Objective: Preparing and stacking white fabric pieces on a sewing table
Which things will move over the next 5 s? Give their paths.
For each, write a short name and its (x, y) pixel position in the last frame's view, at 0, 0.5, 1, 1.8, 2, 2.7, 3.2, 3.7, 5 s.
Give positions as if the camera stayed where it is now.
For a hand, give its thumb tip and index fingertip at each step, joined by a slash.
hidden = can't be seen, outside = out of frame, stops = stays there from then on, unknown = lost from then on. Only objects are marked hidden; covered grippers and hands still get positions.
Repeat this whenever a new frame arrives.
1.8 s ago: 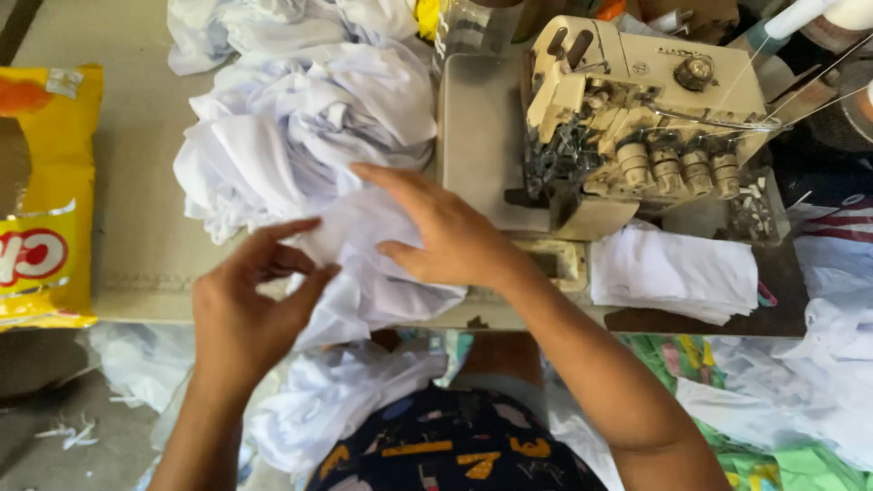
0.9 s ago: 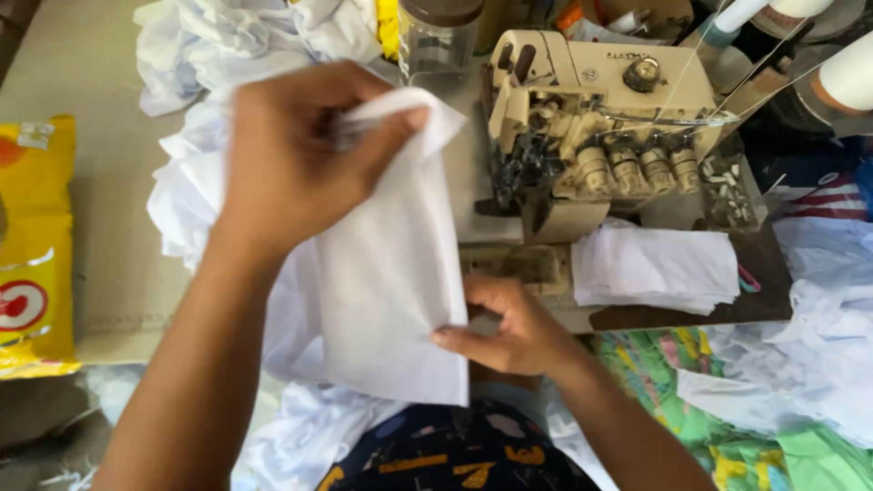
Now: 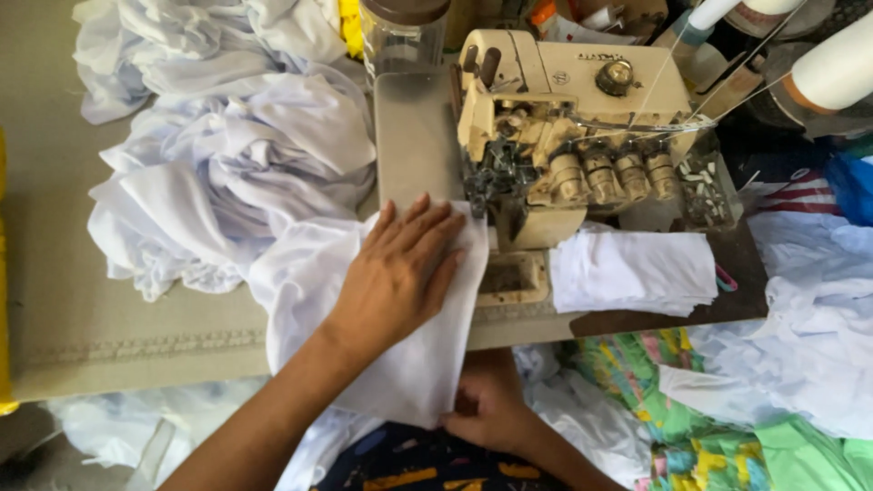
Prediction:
white fabric garment piece: (375, 316) (376, 280) stops
small white fabric strip: hidden (646, 260) (652, 262) (702, 230) (741, 207) (660, 256) (669, 260) (518, 293) (473, 298)
left hand: (461, 254)/(459, 219) (590, 316)/(607, 309) (596, 289)/(612, 271) (628, 244)/(685, 204) (619, 275)/(680, 221) (600, 284)/(623, 271) (584, 269)/(633, 260) (497, 235)/(514, 195) (451, 384)/(479, 361)
right hand: (437, 420)/(439, 414) (598, 353)/(591, 336) (679, 300)/(683, 284) (740, 238)/(743, 222) (792, 215)/(792, 194) (709, 269)/(703, 255) (675, 307)/(690, 269) (509, 372)/(520, 322) (486, 382)/(489, 378)

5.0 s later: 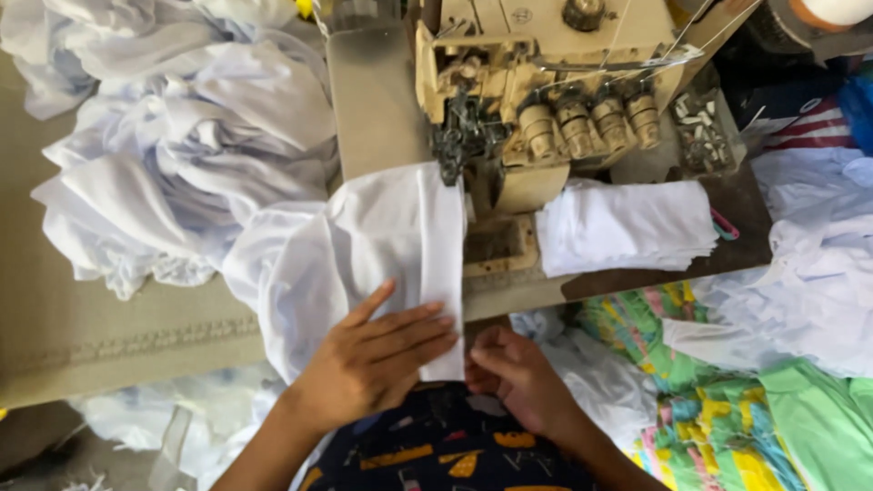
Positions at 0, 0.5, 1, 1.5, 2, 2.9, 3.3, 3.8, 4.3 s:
white fabric garment piece: (348, 266) (346, 265) (347, 259) (355, 263) (359, 248) (360, 189) (341, 193) (332, 272) (344, 283)
small white fabric strip: (442, 273) (439, 266) (447, 262) (458, 280) (463, 256) (421, 123) hidden hidden hidden
left hand: (423, 365)/(453, 338) (436, 362)/(442, 357) (432, 383)/(458, 366) (441, 244)/(467, 229) (451, 249)/(474, 249) (425, 210)/(436, 196) (373, 161)/(373, 166) (467, 286)/(479, 241) (307, 318)/(290, 302)
right hand: (474, 354)/(478, 350) (457, 363)/(458, 352) (474, 380)/(473, 341) (473, 381)/(454, 380) (478, 343)/(462, 346) (467, 208)/(457, 201) (485, 405)/(479, 395) (485, 309)/(496, 286) (480, 319)/(489, 299)

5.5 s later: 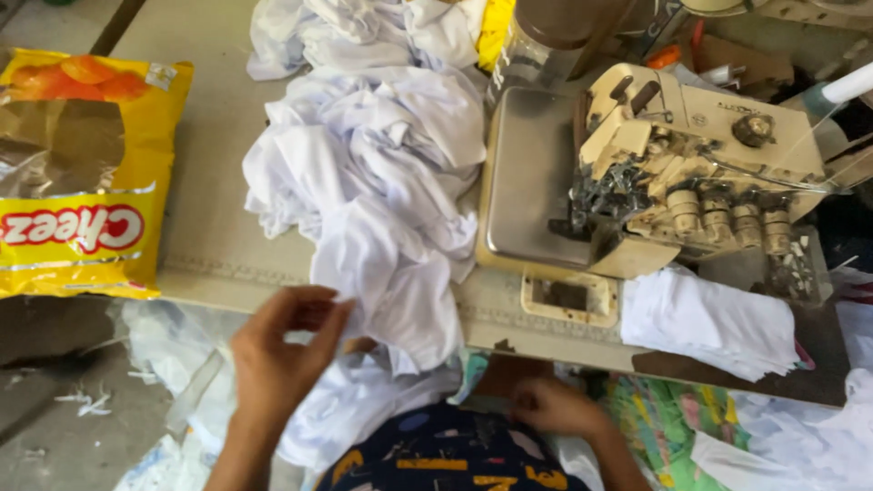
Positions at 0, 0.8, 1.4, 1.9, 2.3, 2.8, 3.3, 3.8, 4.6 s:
white fabric garment piece: (393, 284) (388, 283) (404, 313) (466, 327) (456, 317) (479, 295) (449, 259) (453, 293) (453, 269)
left hand: (348, 309)/(332, 298) (350, 271)/(350, 279) (407, 293)/(396, 283) (481, 294)/(499, 282) (517, 275)/(521, 277) (569, 249)/(547, 269) (574, 161)/(582, 141) (543, 213)/(542, 187) (618, 278)/(635, 262)
right hand: (515, 413)/(513, 411) (453, 331)/(456, 307) (460, 246)/(440, 238) (543, 259)/(531, 248) (558, 284)/(559, 260) (526, 301)/(574, 186) (575, 391)/(571, 384) (495, 377)/(492, 360) (533, 396)/(523, 389)

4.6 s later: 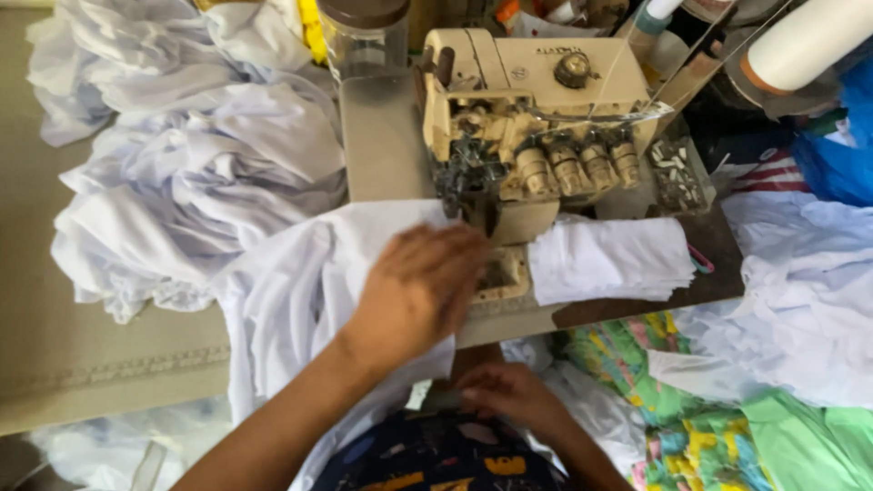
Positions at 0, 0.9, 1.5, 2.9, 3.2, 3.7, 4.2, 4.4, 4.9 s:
small white fabric strip: (610, 258) (640, 248) (651, 236) (518, 284) (456, 299) (459, 305) (460, 301) (450, 296) (445, 301)
left hand: (480, 270)/(491, 249) (588, 260)/(597, 262) (579, 281)/(597, 270) (485, 225)/(492, 206) (450, 217)/(454, 210) (473, 272)/(476, 217) (440, 334)/(471, 310) (433, 401)/(460, 366) (436, 402)/(449, 390)
right hand: (465, 394)/(456, 388) (625, 292)/(647, 258) (708, 249)/(706, 238) (523, 365)/(530, 326) (444, 365)/(458, 307) (446, 375)/(448, 376) (464, 391)/(475, 369) (470, 389)/(464, 376) (456, 396)/(471, 379)

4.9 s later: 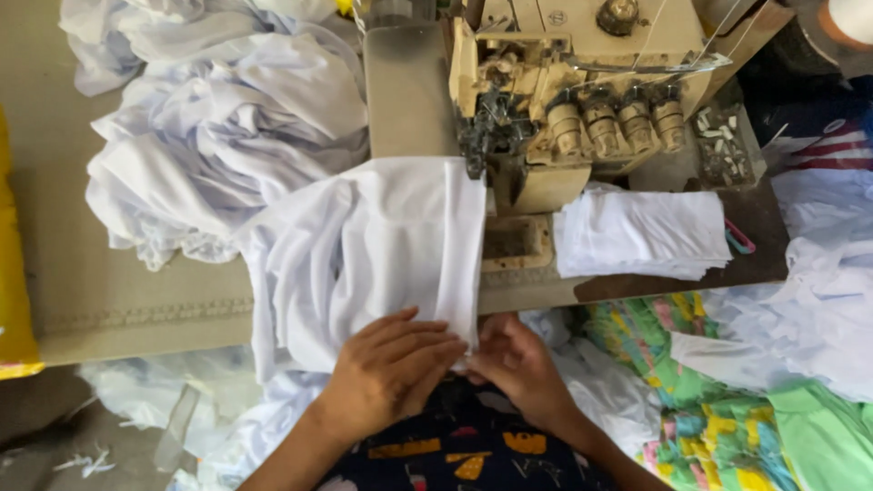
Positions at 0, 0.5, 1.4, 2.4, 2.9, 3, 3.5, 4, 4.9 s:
white fabric garment piece: (362, 259) (367, 255) (381, 244) (378, 206) (346, 248) (366, 269) (439, 330) (288, 405) hidden
small white fabric strip: (461, 259) (472, 262) (491, 258) (435, 90) hidden hidden hidden hidden hidden
white fabric garment piece: hidden hidden hidden hidden hidden hidden hidden (239, 163) (357, 279)
left hand: (448, 362)/(461, 350) (463, 389)/(485, 377) (458, 250)/(495, 242) (443, 173)/(462, 162) (455, 277)/(467, 255) (511, 263)/(504, 254) (253, 228)/(274, 216) (147, 138)/(159, 138) (345, 281)/(326, 269)
right hand: (469, 360)/(485, 344) (481, 366)/(474, 354) (511, 340)/(488, 337) (507, 224)/(504, 205) (564, 305)/(557, 288) (513, 317)/(525, 255) (444, 384)/(435, 359) (308, 468)/(304, 441) (435, 293)/(435, 247)

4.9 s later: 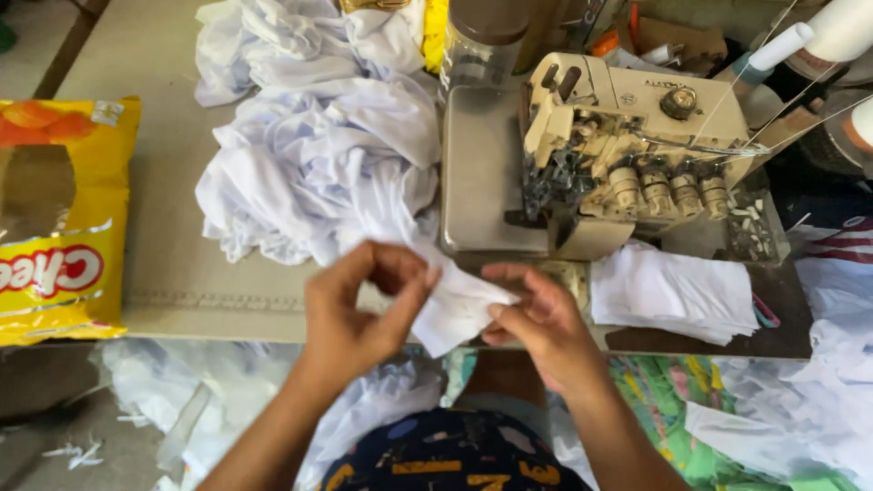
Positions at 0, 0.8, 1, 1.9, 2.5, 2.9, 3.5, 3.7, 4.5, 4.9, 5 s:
white fabric garment piece: (434, 286) (397, 304) (427, 283) (447, 273) (407, 280) (400, 288) (413, 293) (413, 293) (426, 275) stops
left hand: (439, 281)/(426, 269) (284, 245)/(298, 262) (400, 271)/(409, 283) (510, 162)/(513, 151) (490, 214)/(496, 205) (497, 258)/(530, 227) (542, 291)/(559, 243) (553, 286)/(560, 225) (654, 326)/(670, 320) (643, 309)/(654, 297) (644, 307)/(653, 297)
right hand: (492, 312)/(493, 272) (522, 325)/(531, 291) (507, 344)/(540, 262) (512, 313)/(490, 312) (482, 361)/(478, 326) (483, 388)/(476, 381) (479, 416)/(482, 410) (488, 409)/(487, 409) (714, 329)/(725, 309) stops

